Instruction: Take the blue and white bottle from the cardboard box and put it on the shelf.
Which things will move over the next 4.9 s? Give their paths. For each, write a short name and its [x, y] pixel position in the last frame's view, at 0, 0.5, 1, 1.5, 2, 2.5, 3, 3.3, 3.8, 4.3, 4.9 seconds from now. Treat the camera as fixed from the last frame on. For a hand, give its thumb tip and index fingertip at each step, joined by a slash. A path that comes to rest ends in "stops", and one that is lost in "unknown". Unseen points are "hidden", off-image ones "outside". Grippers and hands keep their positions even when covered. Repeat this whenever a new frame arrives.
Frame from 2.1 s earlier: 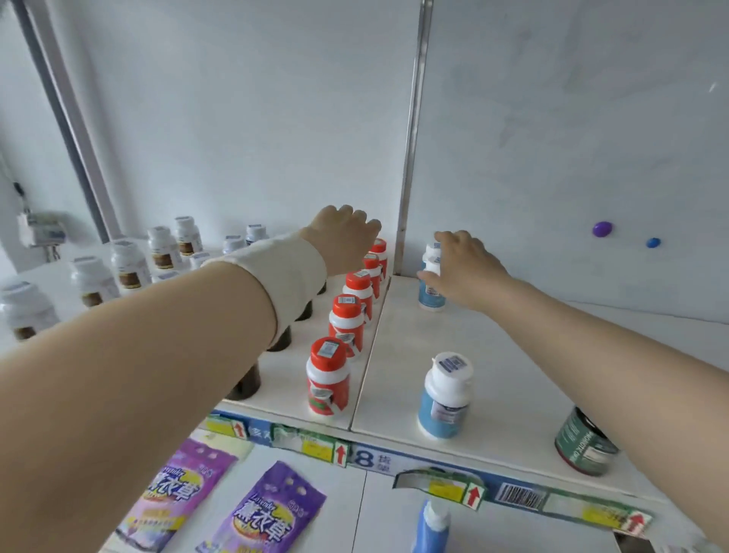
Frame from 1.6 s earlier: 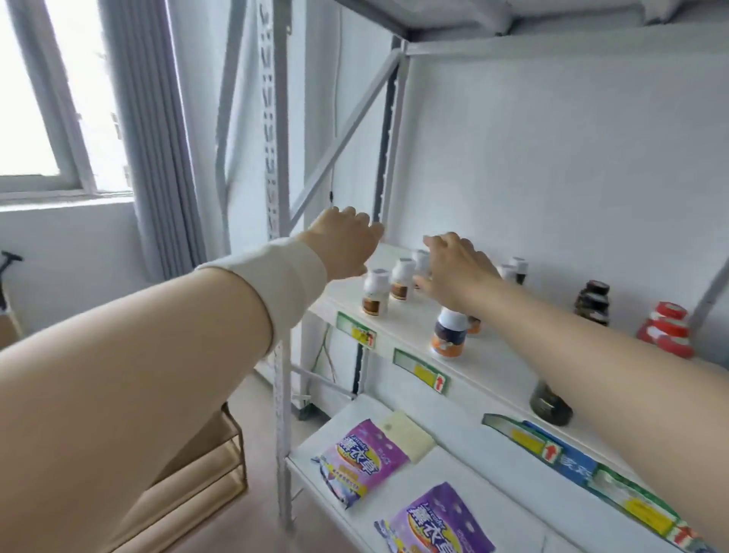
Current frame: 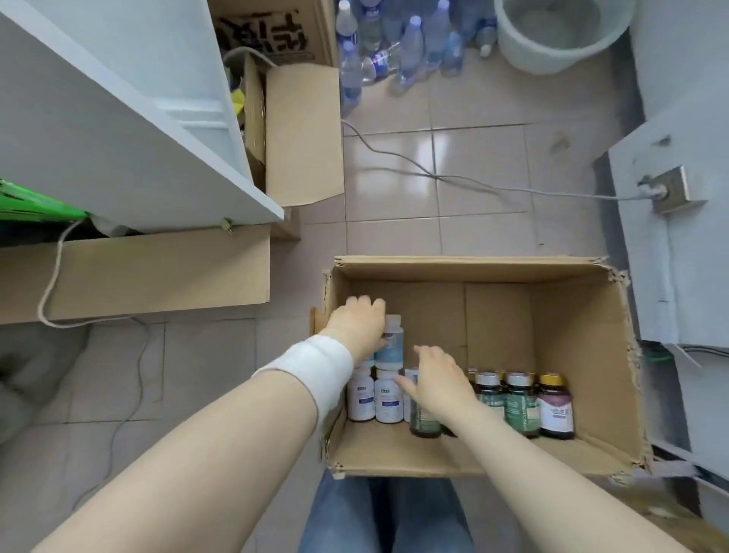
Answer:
blue and white bottle: [358, 380] [362, 345] [375, 342] [433, 347] hidden hidden hidden hidden hidden hidden hidden
blue and white bottle: [391, 341] [390, 341] [422, 336] [502, 369] hidden hidden hidden hidden hidden hidden hidden
left hand: [381, 336]/[375, 307] [374, 333]/[364, 317] [389, 338]/[381, 316] [462, 331]/[461, 304] unknown
right hand: [393, 372]/[415, 345] [378, 351]/[393, 352] [412, 342]/[429, 336] [486, 380]/[507, 363] unknown

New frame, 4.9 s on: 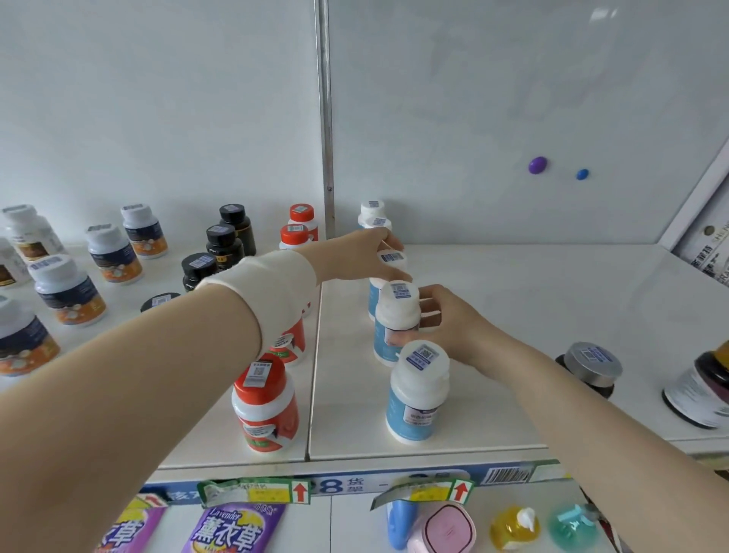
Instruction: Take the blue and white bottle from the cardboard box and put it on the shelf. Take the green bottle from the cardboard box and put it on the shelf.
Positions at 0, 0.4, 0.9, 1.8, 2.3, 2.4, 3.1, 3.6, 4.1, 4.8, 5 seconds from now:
left hand: [412, 275]/[402, 246] [340, 248]/[329, 207] outside unknown
right hand: [384, 337]/[401, 298] [424, 272]/[443, 238] outside outside outside outside outside outside outside unknown

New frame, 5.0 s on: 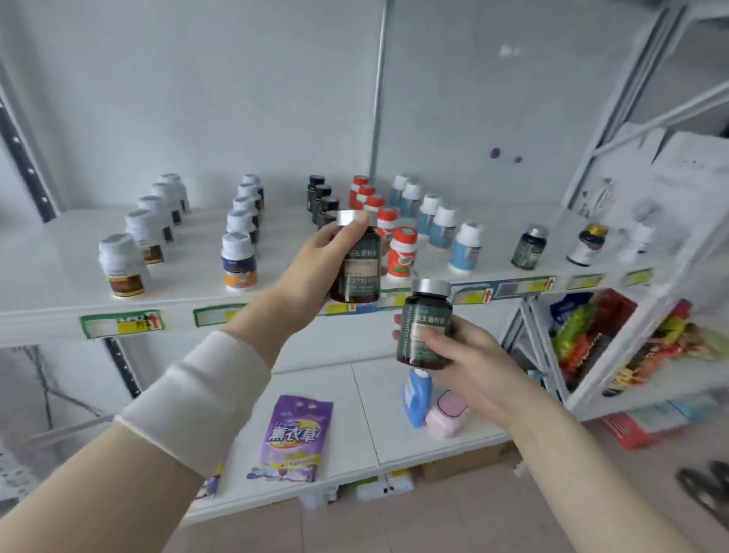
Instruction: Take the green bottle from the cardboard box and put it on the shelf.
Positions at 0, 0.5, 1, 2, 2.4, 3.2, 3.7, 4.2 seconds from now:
green bottle with silver cap: [357, 258] [487, 186] [499, 180] [452, 194] stops
green bottle with silver cap: [426, 324] [544, 209] [537, 191] [465, 208] [464, 208] [466, 199] stops
left hand: [364, 216]/[377, 234] [510, 153]/[507, 164] [520, 161]/[507, 167] [466, 189]/[456, 189] [467, 188]/[458, 187] [444, 175]/[434, 155] [24, 369]/outside outside
right hand: [426, 338]/[400, 316] [545, 203]/[527, 205] [535, 195]/[533, 183] [467, 213]/[463, 199] [467, 214]/[462, 201] [479, 185]/[471, 170] [134, 326]/[115, 281] outside

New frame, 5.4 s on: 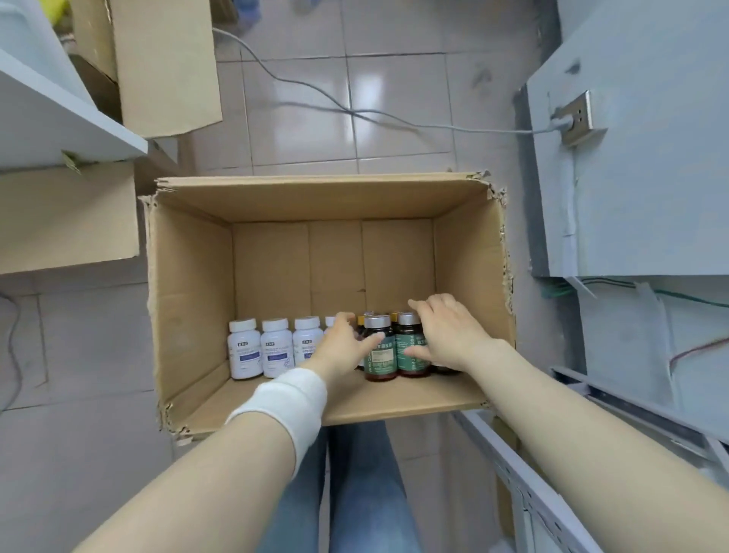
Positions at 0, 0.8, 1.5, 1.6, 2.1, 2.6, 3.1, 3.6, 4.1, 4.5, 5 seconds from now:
green bottle with silver cap: [379, 347] [350, 295] hidden hidden hidden hidden hidden hidden hidden hidden hidden
green bottle with silver cap: [412, 344] [428, 328] hidden hidden hidden hidden hidden hidden hidden hidden hidden
left hand: [383, 331]/[354, 314] [361, 275]/[352, 267] unknown
right hand: [400, 344]/[411, 293] [408, 347]/[431, 274] unknown

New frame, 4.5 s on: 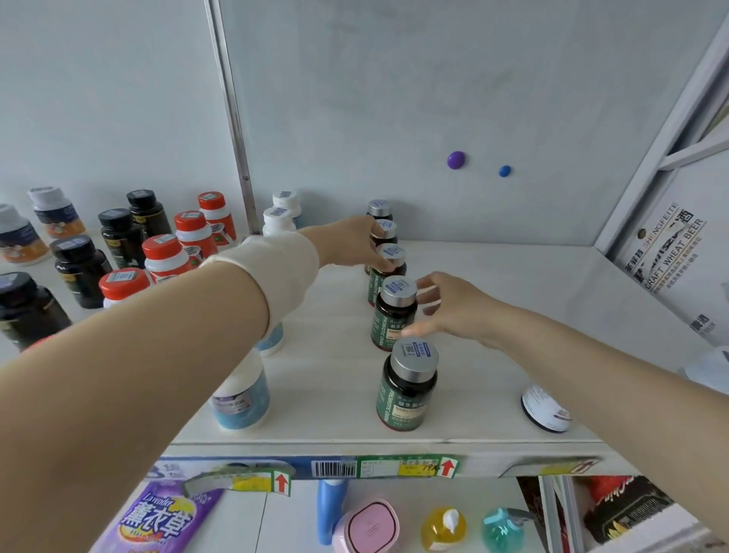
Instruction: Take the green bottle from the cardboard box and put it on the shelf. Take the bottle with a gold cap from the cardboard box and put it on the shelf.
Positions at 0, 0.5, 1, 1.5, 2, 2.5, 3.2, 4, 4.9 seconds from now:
green bottle with silver cap: [386, 271] hidden hidden hidden hidden hidden hidden hidden [393, 286]
left hand: [395, 267]/[384, 238] [187, 295]/[192, 241] unknown
right hand: [398, 334]/[408, 288] [300, 303]/[317, 249] outside outside outside outside outside outside unknown

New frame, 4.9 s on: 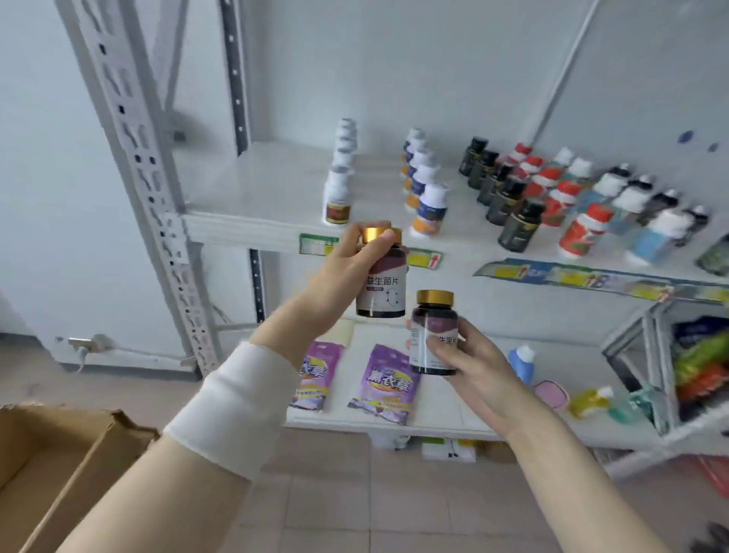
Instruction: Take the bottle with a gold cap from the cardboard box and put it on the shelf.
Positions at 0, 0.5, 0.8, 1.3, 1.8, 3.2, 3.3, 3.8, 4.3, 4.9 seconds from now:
dark bottle with gold cap: [382, 273] [677, 203] outside outside outside [713, 180] [713, 180] [713, 180] hidden hidden
dark bottle with gold cap: [434, 332] outside outside outside outside outside outside outside hidden hidden
left hand: [389, 234]/[394, 234] [715, 164]/[702, 175] outside outside outside [707, 170]/[684, 155] [714, 163]/[704, 148] [720, 160]/[711, 138] [472, 233]/[446, 185] [63, 420]/[18, 405]
right hand: [428, 345]/[414, 315] outside/[700, 255] outside outside outside outside/[728, 179] outside outside [507, 230]/[480, 184] [128, 362]/[95, 331]

